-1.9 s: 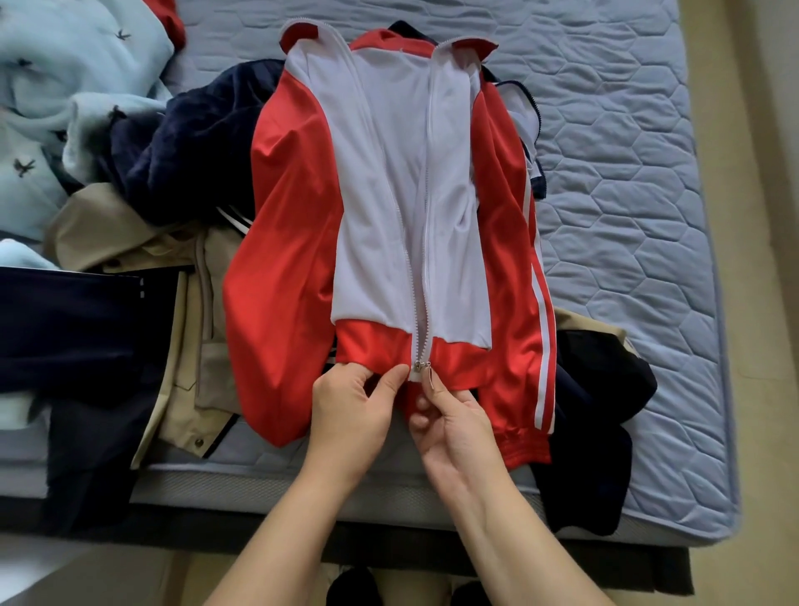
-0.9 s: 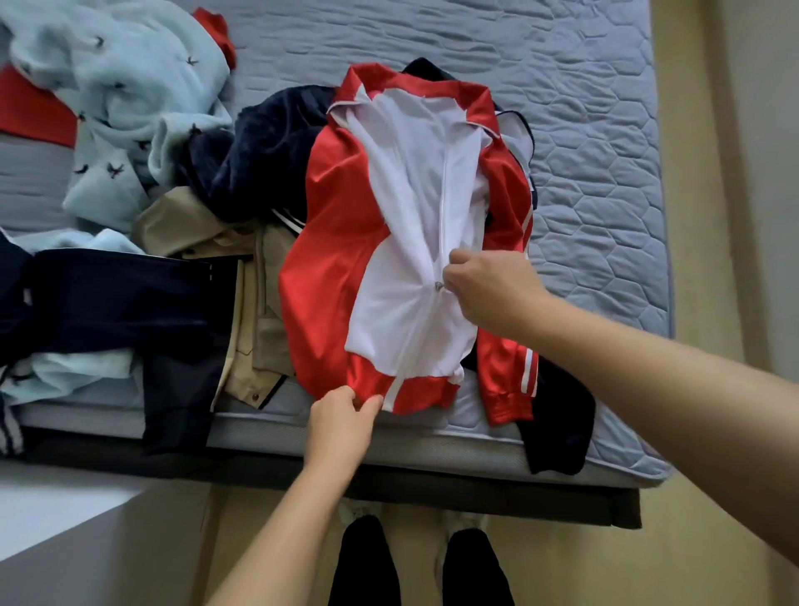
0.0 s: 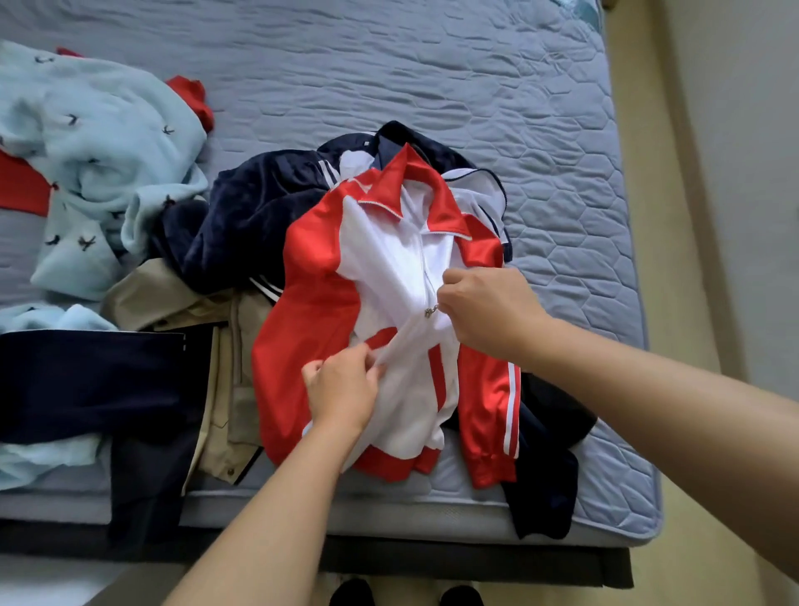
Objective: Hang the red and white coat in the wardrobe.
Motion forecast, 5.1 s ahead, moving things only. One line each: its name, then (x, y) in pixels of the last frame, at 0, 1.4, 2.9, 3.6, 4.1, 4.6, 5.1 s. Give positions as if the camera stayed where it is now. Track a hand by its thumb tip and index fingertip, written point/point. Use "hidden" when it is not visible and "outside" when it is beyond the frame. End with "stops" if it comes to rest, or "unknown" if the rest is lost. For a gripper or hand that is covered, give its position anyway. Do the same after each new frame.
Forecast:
red and white zip jacket: (397, 319) (407, 369) hidden hidden hidden hidden hidden
left hand: (378, 357)/(373, 367) (421, 361)/(402, 355) unknown
right hand: (454, 301)/(454, 309) (425, 434)/(426, 444) unknown

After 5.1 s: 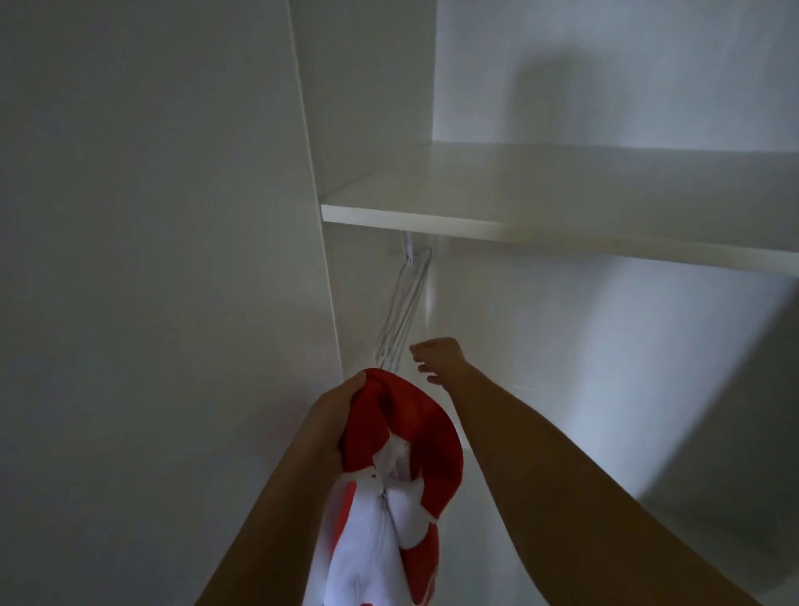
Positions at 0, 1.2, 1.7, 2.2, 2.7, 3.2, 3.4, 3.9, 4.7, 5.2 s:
red and white zip jacket: (385, 512) (455, 507) outside outside outside outside outside (750, 526) (710, 411) (709, 422)
white wire hanger: hidden (576, 369) outside outside outside outside outside (791, 409) (765, 316) (776, 319)
left hand: (365, 376)/(380, 394) (469, 377)/(476, 392) (604, 463)/(599, 482) (740, 507)/(752, 547) (645, 475)/(643, 532) (794, 489)/(755, 531) (759, 479)/(745, 526) (674, 345)/(677, 373) (668, 288)/(665, 296) (674, 291)/(674, 303)
right hand: (409, 350)/(414, 356) (614, 419)/(607, 431) outside outside outside outside outside (795, 393)/outside (771, 303)/(773, 329) outside

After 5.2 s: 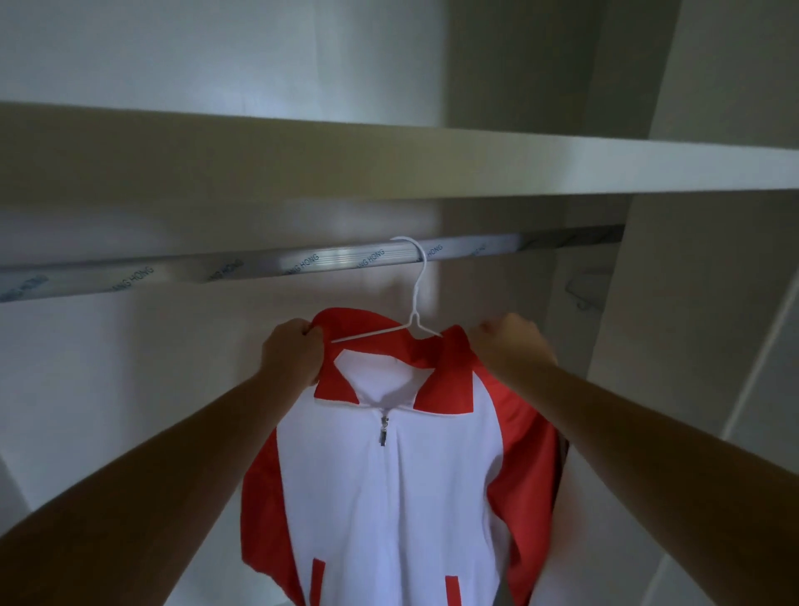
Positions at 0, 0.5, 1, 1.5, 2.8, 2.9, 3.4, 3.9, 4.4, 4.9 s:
red and white zip jacket: (399, 481) (383, 471) (412, 461) (387, 494) (413, 505) (410, 508) (415, 466) (444, 473) (477, 557) hidden
white wire hanger: (413, 324) (413, 324) (413, 324) (413, 324) (413, 324) (413, 324) (403, 322) (394, 321) hidden hidden
left hand: (313, 322)/(321, 337) (318, 318)/(323, 325) (309, 329)/(315, 335) (312, 336)/(324, 336) (382, 476)/(363, 483) (382, 473)/(365, 478) (412, 362)/(404, 371) (424, 337)/(412, 346) (442, 398)/(397, 342) unknown
right hand: (473, 328)/(481, 347) (452, 335)/(451, 342) (478, 401)/(477, 418) (389, 421)/(386, 441) (402, 386)/(386, 392) (385, 400)/(368, 417) (505, 394)/(492, 371) (533, 445)/(537, 452) (654, 605)/(623, 561) unknown

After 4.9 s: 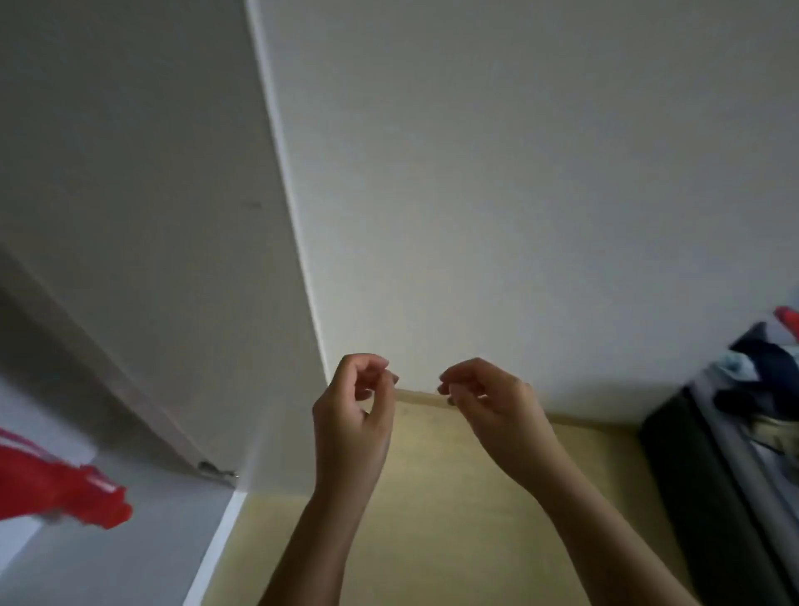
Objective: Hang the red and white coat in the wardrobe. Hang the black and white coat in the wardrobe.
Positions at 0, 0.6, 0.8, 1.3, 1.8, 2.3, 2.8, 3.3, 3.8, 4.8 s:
left hand: (392, 374)/(392, 368) outside outside outside outside outside outside outside outside outside
right hand: (451, 387)/(438, 384) outside outside outside outside outside outside unknown

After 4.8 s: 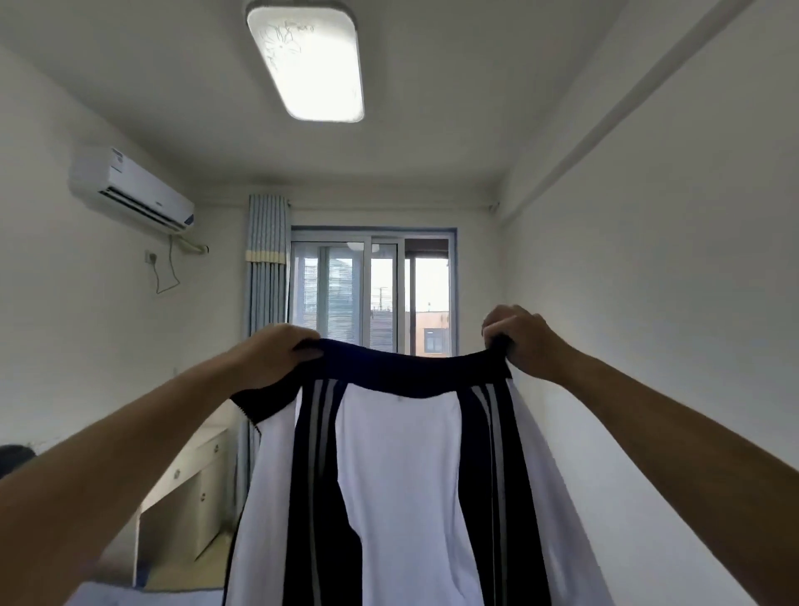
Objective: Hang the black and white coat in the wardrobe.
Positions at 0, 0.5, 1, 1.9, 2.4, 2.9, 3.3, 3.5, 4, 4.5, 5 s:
black and white zip jacket: (406, 487) (432, 474) (393, 479) (375, 501) (391, 463) outside outside outside outside outside outside
left hand: (316, 349)/(316, 362) (410, 365)/(412, 381) (383, 349)/(357, 367) (233, 366)/(238, 350) (277, 317)/(296, 317) (355, 576)/(361, 574) outside outside outside outside outside
right hand: (502, 339)/(495, 354) (430, 341)/(435, 342) (465, 375)/(468, 375) (465, 366)/(470, 383) (487, 307)/(476, 304) (413, 590)/(411, 580) outside outside outside outside outside

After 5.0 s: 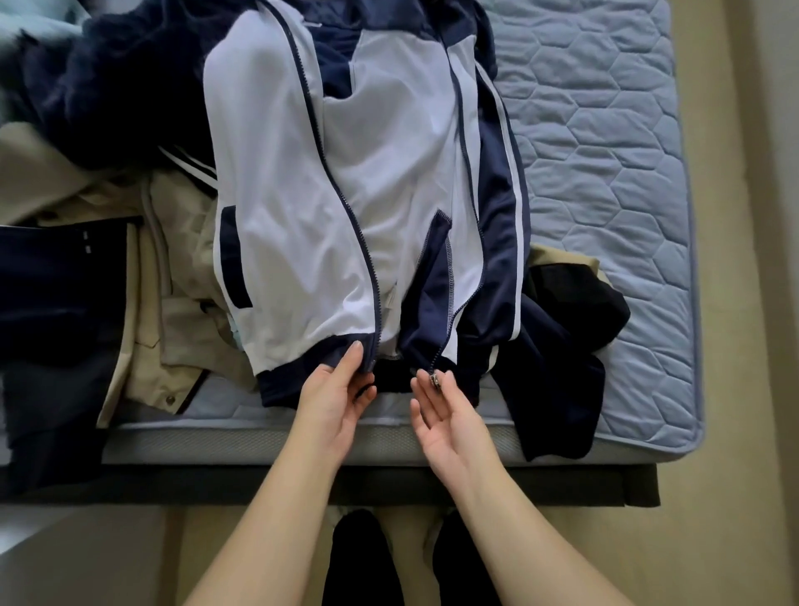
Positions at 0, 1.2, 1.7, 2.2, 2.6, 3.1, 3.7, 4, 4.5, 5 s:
black and white zip jacket: (362, 200) (359, 207) (354, 209) (356, 205) (354, 185) (365, 195) (377, 187) (381, 195) (384, 225) (402, 232)
left hand: (362, 345)/(359, 357) (368, 362)/(374, 374) (365, 359)/(372, 374) (365, 365)/(349, 411) (358, 368)/(328, 416) (275, 407)/(255, 417) (298, 323)/(299, 333) (336, 279)/(333, 289) (285, 350)/(285, 365) (373, 91)/(332, 103)
right hand: (441, 372)/(426, 370) (378, 382)/(389, 369) (377, 381)/(390, 369) (380, 371)/(384, 362) (376, 385)/(397, 364) (382, 254)/(383, 244) (411, 203)/(408, 191) (432, 164)/(427, 149) (460, 157)/(456, 143) (442, 251)/(428, 265)

